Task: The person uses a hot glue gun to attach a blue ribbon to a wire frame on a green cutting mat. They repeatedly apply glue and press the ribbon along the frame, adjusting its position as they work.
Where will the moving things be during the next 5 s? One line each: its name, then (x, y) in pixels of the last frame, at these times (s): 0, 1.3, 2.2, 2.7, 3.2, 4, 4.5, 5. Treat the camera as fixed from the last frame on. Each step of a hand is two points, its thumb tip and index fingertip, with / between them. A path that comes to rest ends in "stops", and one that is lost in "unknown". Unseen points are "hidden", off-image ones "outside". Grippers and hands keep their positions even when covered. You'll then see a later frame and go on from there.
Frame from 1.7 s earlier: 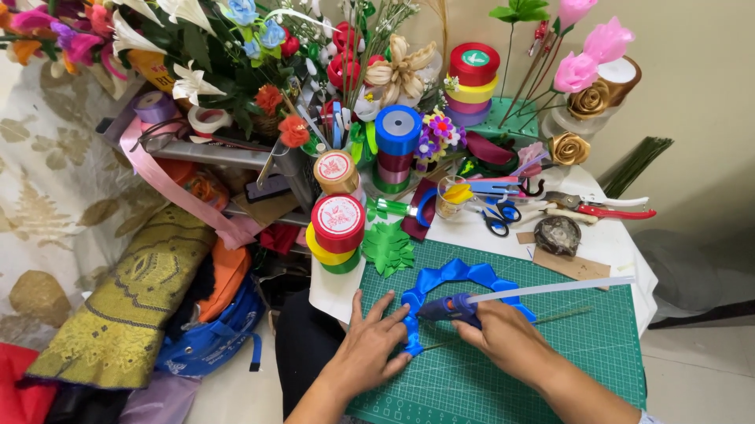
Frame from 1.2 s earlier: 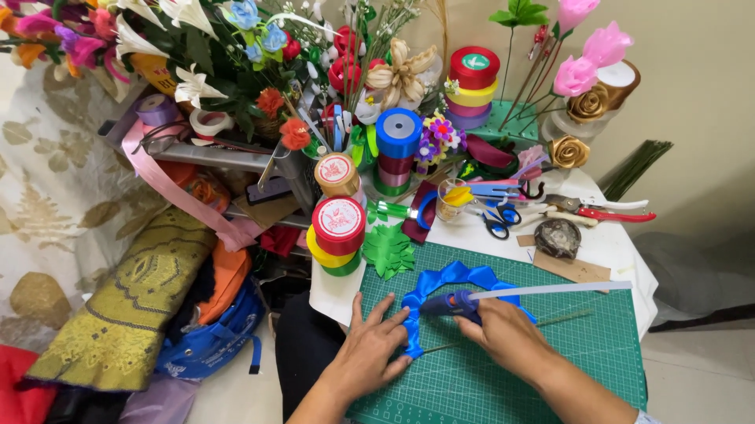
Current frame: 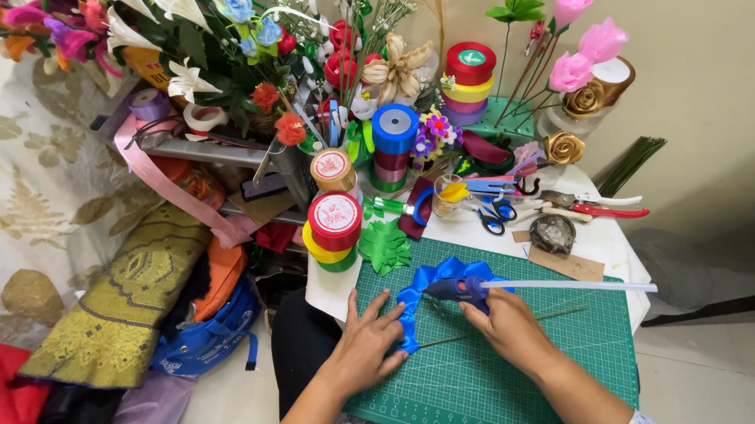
blue hot glue gun: (461, 289) (476, 277) (470, 280) (451, 300) (522, 284) (648, 290) (617, 292) (621, 297)
folded blue ribbon petal strip: (453, 269) (451, 268) (451, 266) (454, 269) (454, 268) (477, 271) stops
green floral wire stem: (460, 338) (460, 338) (460, 338) (460, 338) (460, 338) (460, 338) (460, 338) (499, 329)
right hand: (463, 304)/(468, 309) (475, 291)/(482, 298) (471, 295)/(479, 302) (451, 316)/(452, 311) (522, 296)/(512, 311) (633, 302)/(625, 313) (600, 304)/(611, 310) (546, 333)/(524, 310)

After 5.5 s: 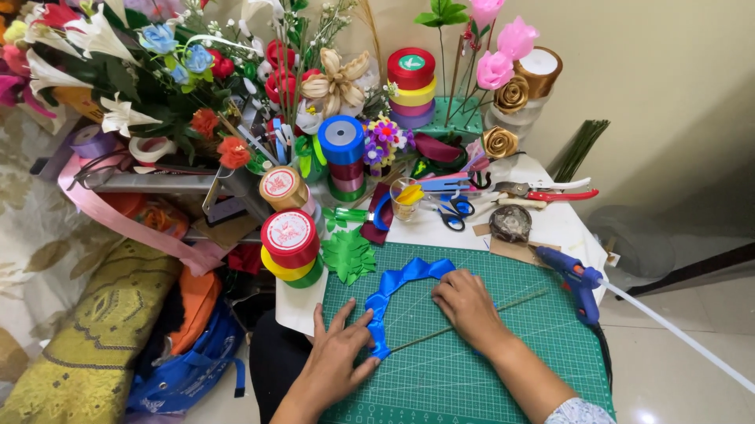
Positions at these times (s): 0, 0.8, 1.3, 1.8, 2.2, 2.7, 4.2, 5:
folded blue ribbon petal strip: (440, 269) (442, 271) (447, 283) (447, 290) (448, 290) (447, 288) (454, 317) (454, 321)
green floral wire stem: (446, 331) (463, 326) (455, 357) (455, 362) (455, 360) (456, 360) (453, 384) (453, 381)
left hand: (378, 360)/(365, 353) (377, 361)/(366, 354) (371, 362)/(374, 347) (372, 358)/(374, 342) (371, 346)/(368, 337) (367, 320)/(365, 305) (388, 340)/(392, 355) (386, 344)/(392, 360)
right hand: (434, 298)/(436, 294) (513, 319)/(499, 297) (517, 368)/(505, 355) (515, 379)/(501, 365) (511, 384)/(498, 368) (512, 380)/(500, 365) (497, 400)/(487, 382) (493, 398)/(483, 382)

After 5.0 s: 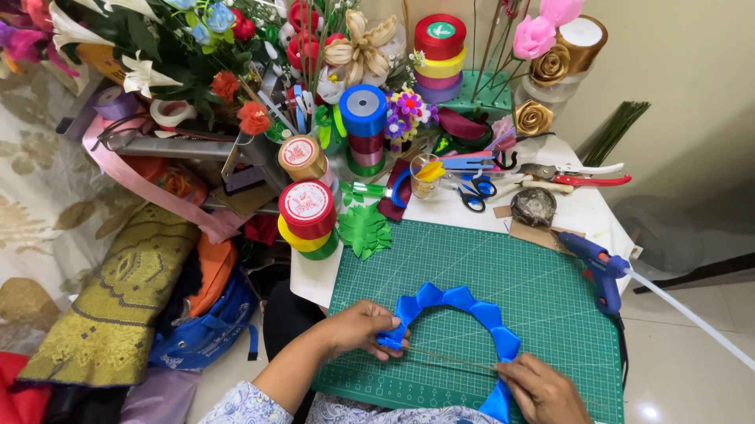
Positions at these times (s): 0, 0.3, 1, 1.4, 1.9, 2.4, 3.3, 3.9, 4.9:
left hand: (401, 321)/(405, 337) (401, 319)/(407, 335) (406, 312)/(406, 328) (402, 310)/(408, 328) (401, 306)/(410, 320) (402, 306)/(407, 321) (396, 302)/(407, 326) (404, 337)/(403, 331) (418, 319)/(410, 334)

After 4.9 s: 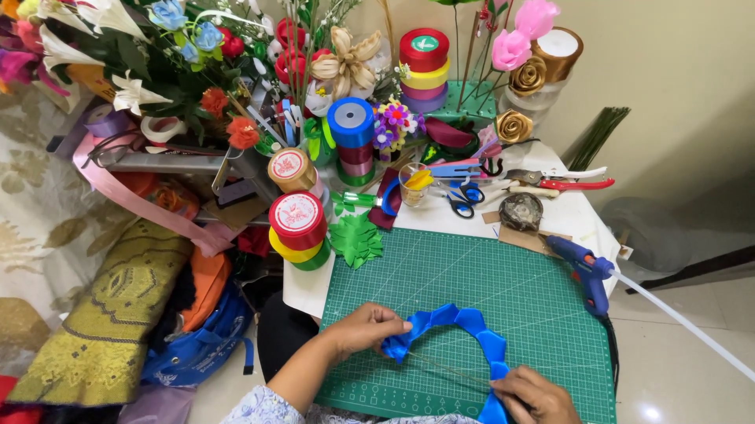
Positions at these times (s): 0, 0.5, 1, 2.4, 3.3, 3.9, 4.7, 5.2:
left hand: (411, 326)/(404, 341) (412, 326)/(388, 342) (406, 327)/(404, 346) (411, 323)/(414, 339) (404, 313)/(404, 340) (417, 349)/(409, 338) (422, 340)/(416, 332) (420, 339)/(420, 335)
right hand: (498, 395)/(489, 384) (501, 395)/(492, 387) (499, 394)/(490, 383) (488, 409)/(484, 401) (493, 404)/(487, 400) (493, 401)/(486, 396) stops

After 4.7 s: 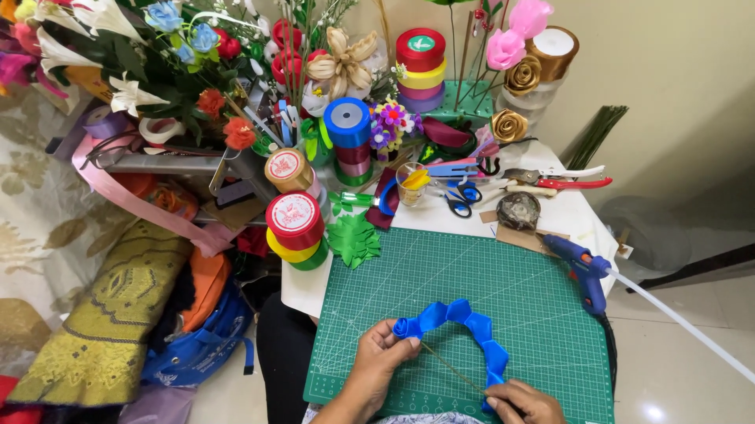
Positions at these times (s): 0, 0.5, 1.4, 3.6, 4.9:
folded blue ribbon petal strip: (462, 311) (463, 310) (468, 303) (479, 234) (450, 290)
green floral wire stem: (458, 372) (457, 374) (477, 363) (479, 302) (458, 362)
left hand: (418, 340)/(412, 332) (417, 338)/(417, 334) (449, 327)/(438, 308) (429, 256)/(417, 243) (395, 304)/(381, 295)

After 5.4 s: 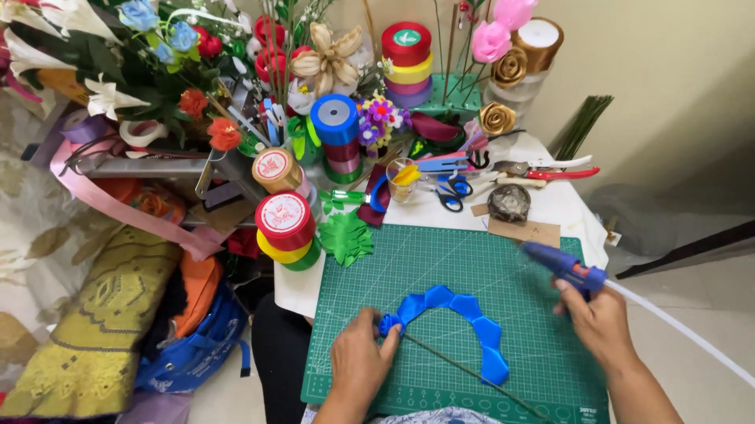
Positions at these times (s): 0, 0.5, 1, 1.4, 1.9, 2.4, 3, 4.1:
blue hot glue gun: (571, 270) (451, 324) (441, 319) (442, 317) (456, 311) (471, 307) (490, 309) (492, 311)
folded blue ribbon petal strip: (458, 303) (440, 297) stops
green floral wire stem: (472, 375) (441, 355) (438, 352) (439, 354) (450, 362) (460, 368) stops
left hand: (397, 328)/(380, 317) (400, 327)/(401, 310) stops
right hand: (560, 285)/(553, 287) (460, 342)/(466, 352) (450, 335)/(452, 336) (450, 334)/(454, 338) (464, 327)/(470, 335) (477, 324)/(480, 327) (494, 326)/(499, 326) (498, 327)/(503, 332)

